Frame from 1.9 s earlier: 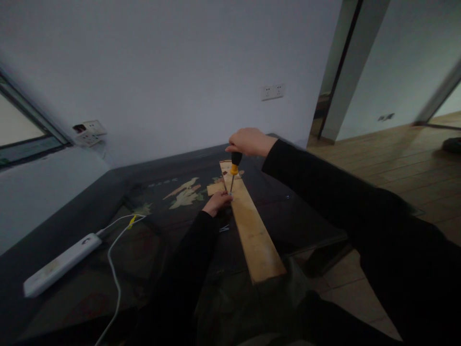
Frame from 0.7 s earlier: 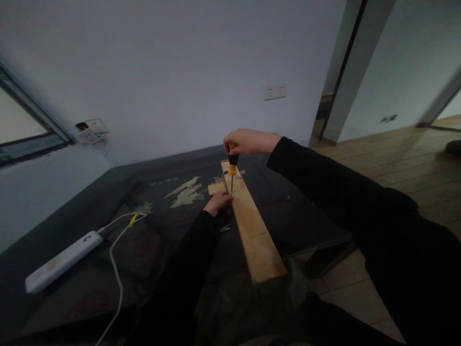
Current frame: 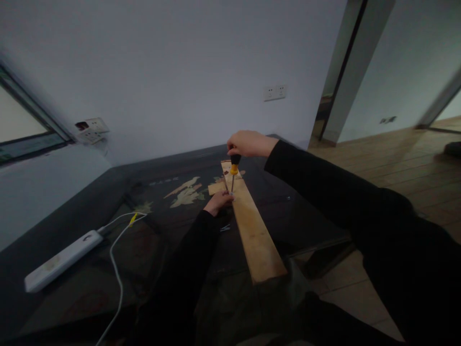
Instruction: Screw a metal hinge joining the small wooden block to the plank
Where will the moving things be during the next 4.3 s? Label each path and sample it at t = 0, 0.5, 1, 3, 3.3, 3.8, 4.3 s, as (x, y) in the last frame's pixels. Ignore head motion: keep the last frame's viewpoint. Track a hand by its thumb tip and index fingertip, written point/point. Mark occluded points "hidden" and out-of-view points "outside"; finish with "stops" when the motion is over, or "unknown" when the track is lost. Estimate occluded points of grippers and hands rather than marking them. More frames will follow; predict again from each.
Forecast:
yellow and black screwdriver: (235, 170) (234, 171) (233, 170) (234, 169) (234, 162) (242, 156) (264, 171)
right hand: (229, 154)/(230, 152) (231, 158)/(228, 153) (230, 159)/(226, 156) (232, 159)/(228, 156) (233, 152)/(228, 148) (249, 147)/(247, 141) (278, 170)/(281, 170)

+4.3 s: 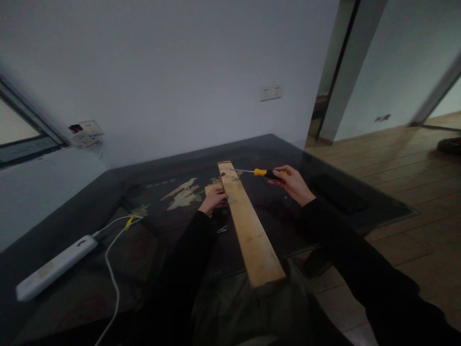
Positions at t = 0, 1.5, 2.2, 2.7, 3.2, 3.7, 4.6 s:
yellow and black screwdriver: (259, 172) (263, 182) stops
small silver screw: hidden (221, 228) (219, 226) (208, 206) (215, 197) (233, 193) (230, 199)
left hand: (231, 196)/(228, 190) (221, 231)/(218, 228) (218, 226)/(216, 227) (211, 210)/(209, 210) (207, 205)/(209, 206) (229, 198)/(225, 195) (233, 201)/(227, 195)
right hand: (273, 171)/(276, 171) (272, 191)/(268, 184) (252, 185)/(250, 180) (212, 213)/(208, 209) (216, 203)/(213, 199) (233, 195)/(233, 193) (231, 200)/(227, 199)

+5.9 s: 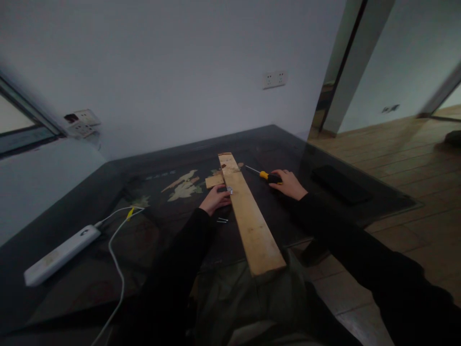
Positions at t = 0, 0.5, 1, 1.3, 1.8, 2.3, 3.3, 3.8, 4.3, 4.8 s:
yellow and black screwdriver: (264, 175) (265, 173) (262, 158) (264, 167) (262, 173) (255, 169) (233, 164) stops
right hand: (271, 183)/(272, 174) (271, 180)/(269, 174) (278, 153)/(278, 152) (281, 156)/(280, 158) (276, 160)/(276, 161) (263, 154)/(268, 154) (223, 151)/(226, 142) (224, 153)/(222, 147) (223, 148)/(226, 141) (221, 148)/(227, 143)

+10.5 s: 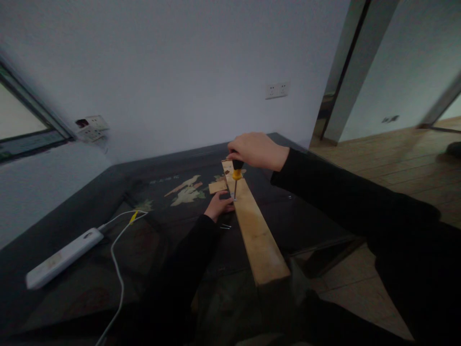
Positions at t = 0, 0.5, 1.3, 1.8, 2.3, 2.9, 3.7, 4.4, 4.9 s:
right hand: (228, 157)/(232, 155) (235, 159)/(230, 156) (227, 156)/(232, 155) (236, 160)/(231, 159) (234, 163)/(230, 156) (232, 162)/(233, 155) (235, 164)/(235, 163) (230, 154)/(239, 155) (233, 158)/(236, 158)

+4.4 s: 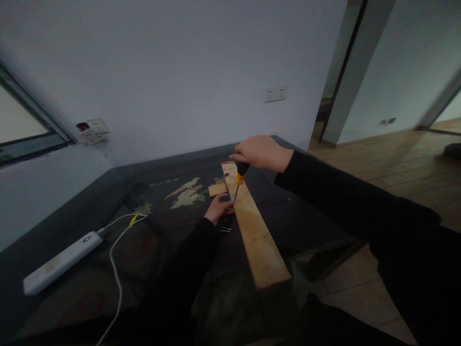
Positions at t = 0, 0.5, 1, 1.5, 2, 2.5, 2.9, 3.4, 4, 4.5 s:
right hand: (231, 157)/(240, 158) (234, 161)/(237, 161) (235, 165)/(233, 162) (237, 164)/(232, 164) (236, 164)/(232, 158) (230, 159)/(237, 155) (230, 154)/(240, 156) (236, 158)/(237, 158) (238, 159)/(239, 160) (241, 165)/(235, 162)

